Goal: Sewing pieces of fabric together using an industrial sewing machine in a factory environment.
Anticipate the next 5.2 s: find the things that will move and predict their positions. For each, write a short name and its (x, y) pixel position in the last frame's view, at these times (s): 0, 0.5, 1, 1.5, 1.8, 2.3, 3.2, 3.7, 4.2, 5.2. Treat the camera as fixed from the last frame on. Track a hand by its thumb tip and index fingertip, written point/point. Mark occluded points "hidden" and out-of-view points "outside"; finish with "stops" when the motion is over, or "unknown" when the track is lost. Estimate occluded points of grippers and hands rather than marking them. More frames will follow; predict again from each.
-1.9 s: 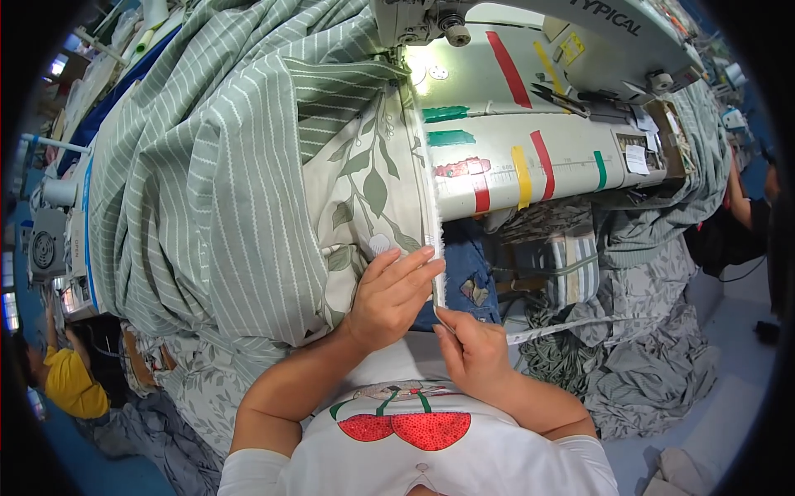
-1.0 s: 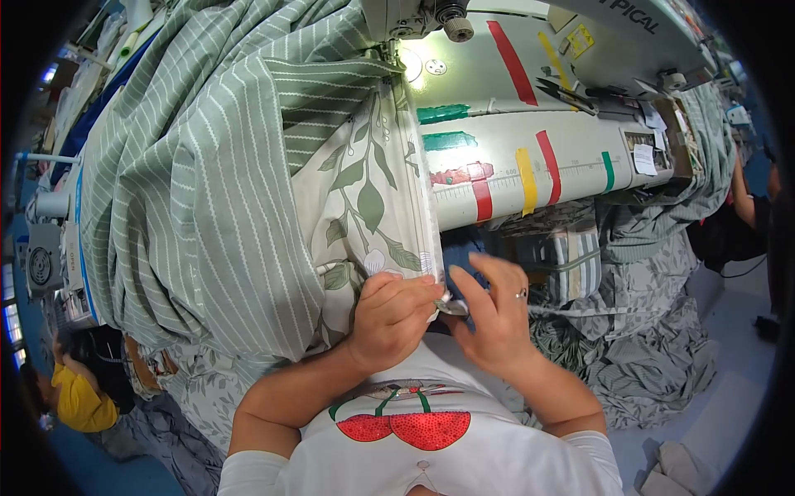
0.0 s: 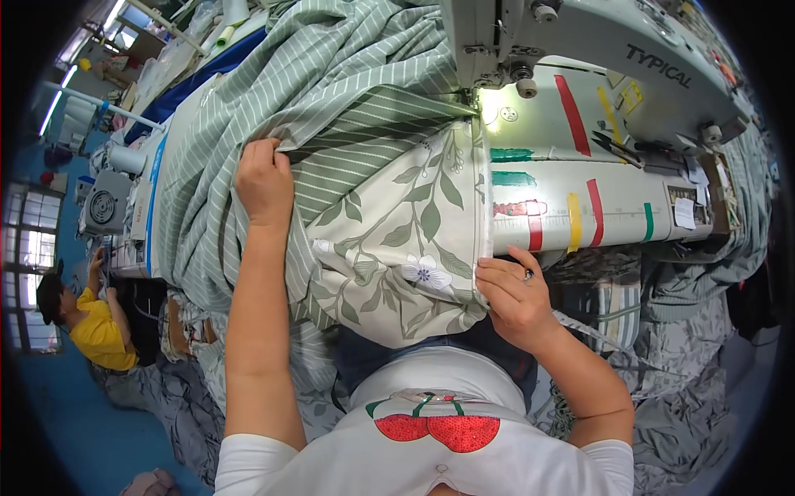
green fabric with white stripes: (298, 136) (345, 189) (346, 193) (367, 201) (392, 191) (410, 170) (364, 169) (333, 167) (336, 161) (331, 193)
cream leaf-print fabric: (410, 242) (487, 319) hidden hidden hidden hidden (530, 235) (491, 242) (454, 228) (459, 275)
long patterned piping strip: (483, 254) (559, 320) (566, 319) (564, 320) (566, 320) (580, 286) (570, 251) stops
left hand: (279, 149)/(270, 136) (438, 380)/(437, 375) (476, 362)/(471, 348) (376, 180)/(362, 135) (452, 87)/(444, 60) (455, 59)/(454, 52) (305, 222)/(282, 170) (186, 147)/(179, 153) (241, 104)/(240, 100) (382, 297)/(380, 283)
right hand: (496, 296)/(480, 285) (492, 300)/(483, 290) (499, 299)/(495, 298) (498, 300)/(488, 294) (504, 303)/(493, 296) (509, 261)/(502, 255) (512, 285)/(520, 258) (486, 303)/(482, 285) (446, 300)/(445, 290) (436, 335)/(433, 329)

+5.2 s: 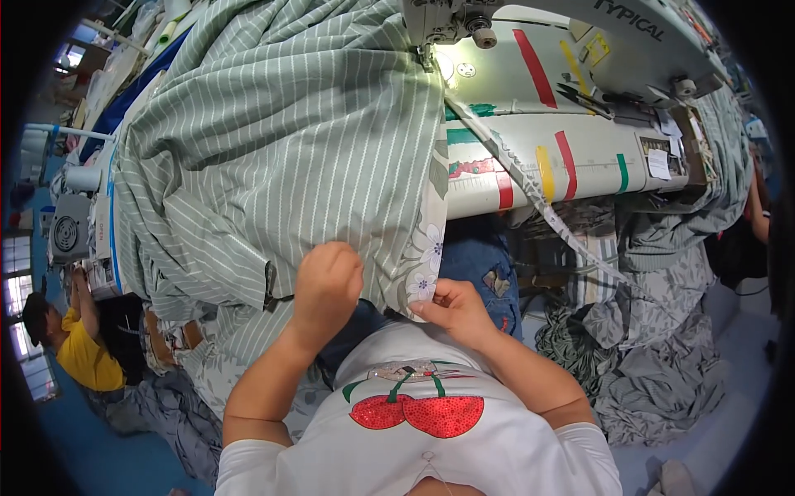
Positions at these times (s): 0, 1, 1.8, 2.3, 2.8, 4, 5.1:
green fabric with white stripes: (286, 174) (271, 131) (264, 140) (264, 140) (264, 140) (264, 134) (301, 165)
cream leaf-print fabric: (429, 242) (383, 225) (387, 214) (388, 225) (385, 225) (391, 220) (450, 330)
long patterned piping strip: (540, 202) (540, 202) (509, 257) (460, 309) (458, 310) (455, 256) (554, 323)
left hand: (352, 274)/(347, 260) (213, 124)/(215, 104) (423, 303)/(438, 290) (435, 330)/(448, 316) (437, 331)/(445, 326) (242, 165)/(238, 156) (431, 272)/(425, 242)
right hand: (413, 307)/(409, 301) (425, 322)/(415, 319) (514, 294)/(520, 274) (468, 350)/(464, 336) (463, 350)/(459, 342) (459, 303)/(451, 294) (478, 321)/(473, 315)

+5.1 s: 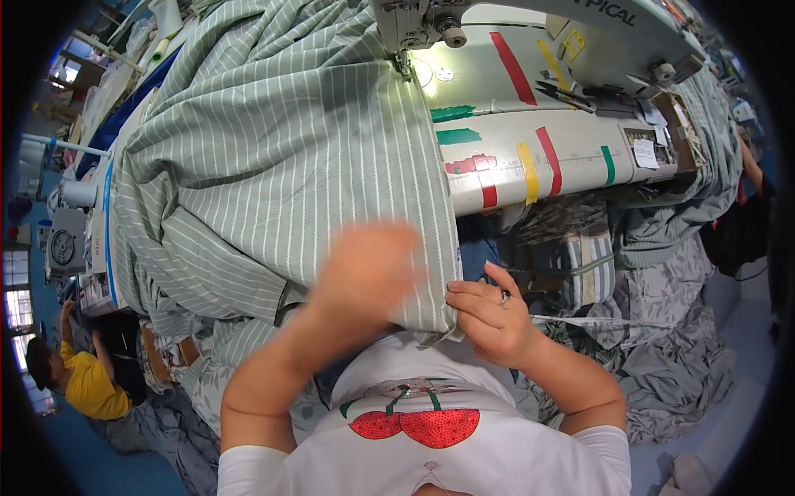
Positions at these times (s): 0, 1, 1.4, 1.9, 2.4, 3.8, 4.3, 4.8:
green fabric with white stripes: (286, 174) (335, 159) (340, 136) (317, 136) (276, 92) (278, 110) (284, 110) (272, 124)
long patterned piping strip: (547, 320) (546, 303) (546, 271) (549, 232) (549, 189) (534, 214) (427, 204) (420, 274)
left hand: (417, 275)/(409, 244) (381, 55)/(385, 37) (383, 28)/(386, 22) outside (293, 181)/(282, 114) (405, 197)/(410, 166) (403, 209)/(413, 159) (401, 210)/(409, 187)
right hand: (469, 324)/(463, 318) (471, 322)/(463, 316) (467, 293)/(461, 284) (448, 194)/(436, 179) (441, 165)/(429, 151) (448, 202)/(443, 182) (437, 229)/(436, 210) (450, 335)/(451, 317)

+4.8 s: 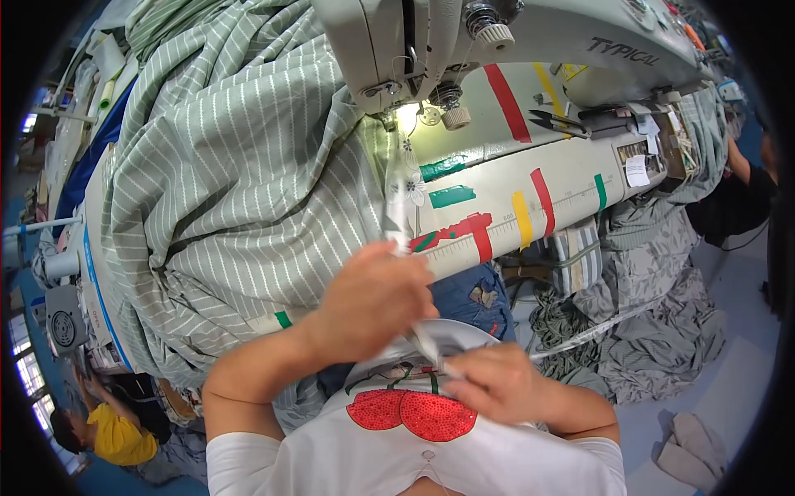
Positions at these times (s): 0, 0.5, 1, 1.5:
long patterned piping strip: (429, 345) (405, 309) (433, 271) (442, 260)
left hand: (406, 297)/(411, 276) (390, 290)/(383, 287) (454, 366)/(458, 359) (397, 273)/(371, 230)
right hand: (458, 380)/(457, 365) (514, 414)/(523, 405) (462, 302)/(447, 286) (460, 296)/(452, 286)

